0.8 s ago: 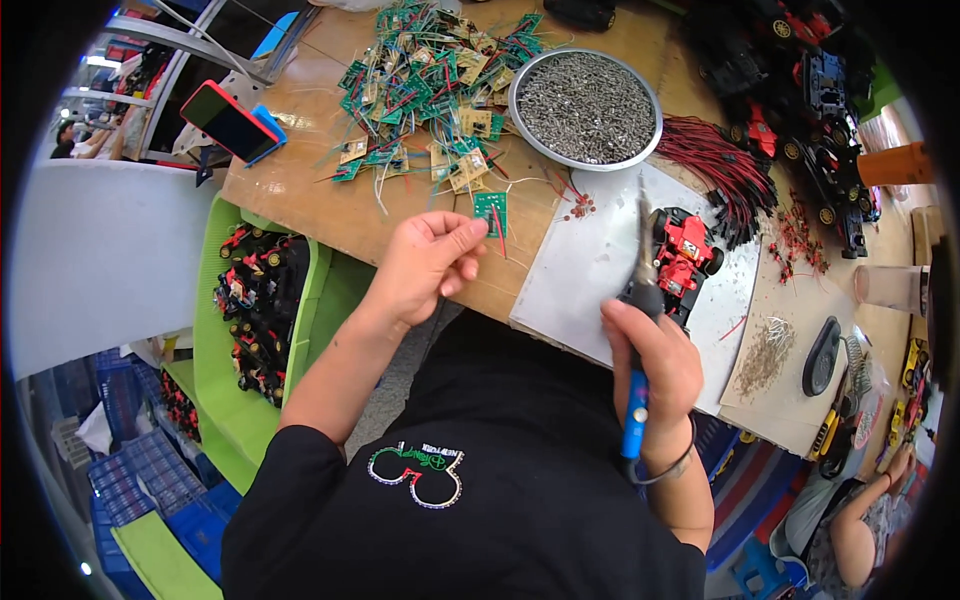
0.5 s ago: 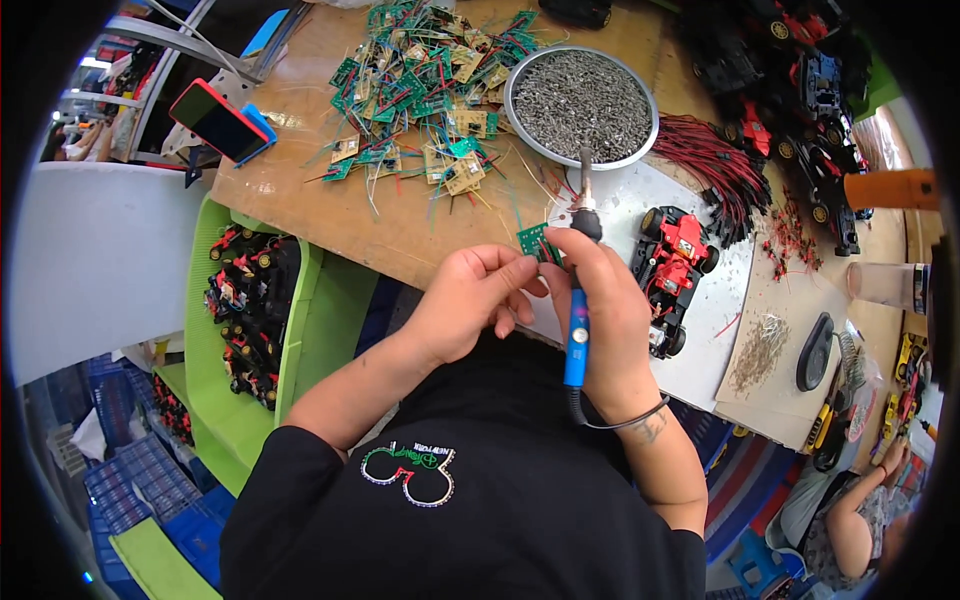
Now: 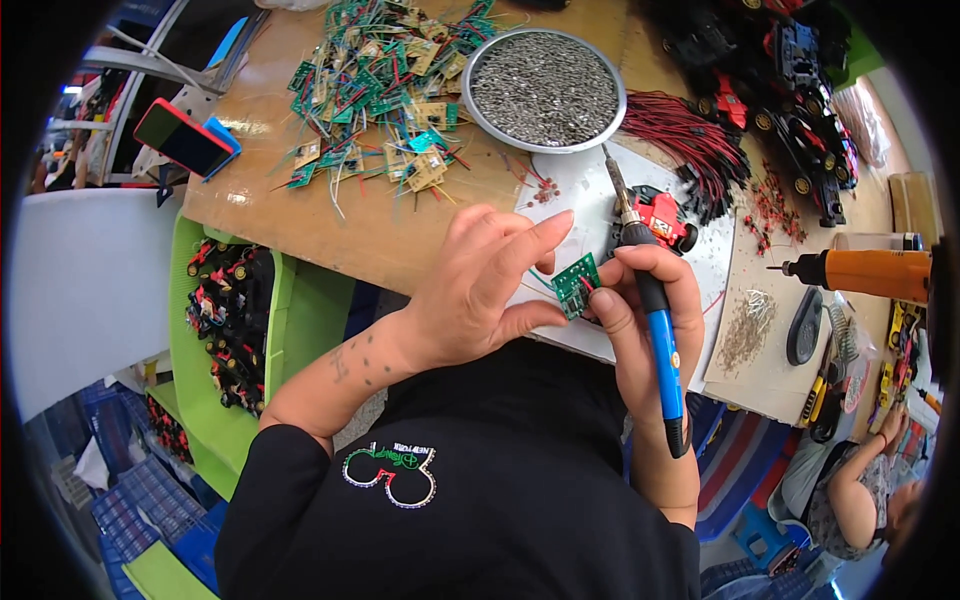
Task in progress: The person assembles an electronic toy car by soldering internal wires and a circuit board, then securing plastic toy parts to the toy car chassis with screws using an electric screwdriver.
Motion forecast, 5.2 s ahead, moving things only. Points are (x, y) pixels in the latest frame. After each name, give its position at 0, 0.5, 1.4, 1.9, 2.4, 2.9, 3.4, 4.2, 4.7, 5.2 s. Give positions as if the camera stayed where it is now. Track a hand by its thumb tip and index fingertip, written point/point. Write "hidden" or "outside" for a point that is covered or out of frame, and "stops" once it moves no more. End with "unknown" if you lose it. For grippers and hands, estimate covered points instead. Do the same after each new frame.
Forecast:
blue-handled soldering iron: (650, 292) (706, 316) (735, 353) (722, 343) (717, 337) (738, 356) (697, 405) (718, 326) (713, 325) (708, 323)
small green and tan circuit board with wires: (576, 285) (645, 318) (689, 333) (675, 325) (664, 319) (667, 300) (668, 298) (668, 294) (665, 297) (660, 295)
left hand: (566, 313)/(580, 239) (610, 330)/(611, 305) (616, 288)/(634, 269) (633, 302)/(643, 292) (633, 317)/(637, 306) (643, 306)/(635, 299) unknown
right hand: (591, 291)/(616, 250) (661, 331)/(692, 295) (701, 341)/(731, 326) (684, 330)/(710, 318) (675, 324)/(704, 314) (689, 352)/(733, 316) (672, 397)/(706, 383) (678, 300)/(710, 265) (676, 300)/(703, 269) (675, 298)/(698, 272)

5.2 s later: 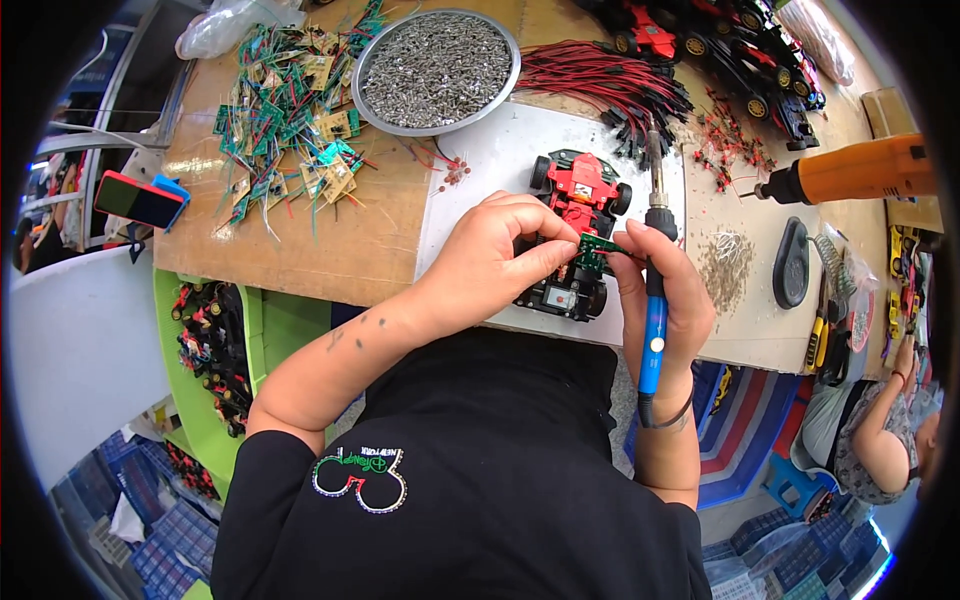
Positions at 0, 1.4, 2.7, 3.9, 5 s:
blue-handled soldering iron: (657, 277) (711, 319) (614, 292) (589, 272) (610, 240)
small green and tan circuit board with wires: (595, 255) (601, 235) (545, 274) (508, 237) (533, 276)
left hand: (569, 252)/(567, 246) (574, 235)/(569, 239) (551, 237)/(542, 222) (519, 198)/(515, 202) (532, 228)/(539, 232)
right hand: (616, 255)/(632, 221) (677, 312)/(714, 268) (546, 317)/(583, 257) (566, 284)/(556, 234) (580, 240)/(590, 184)

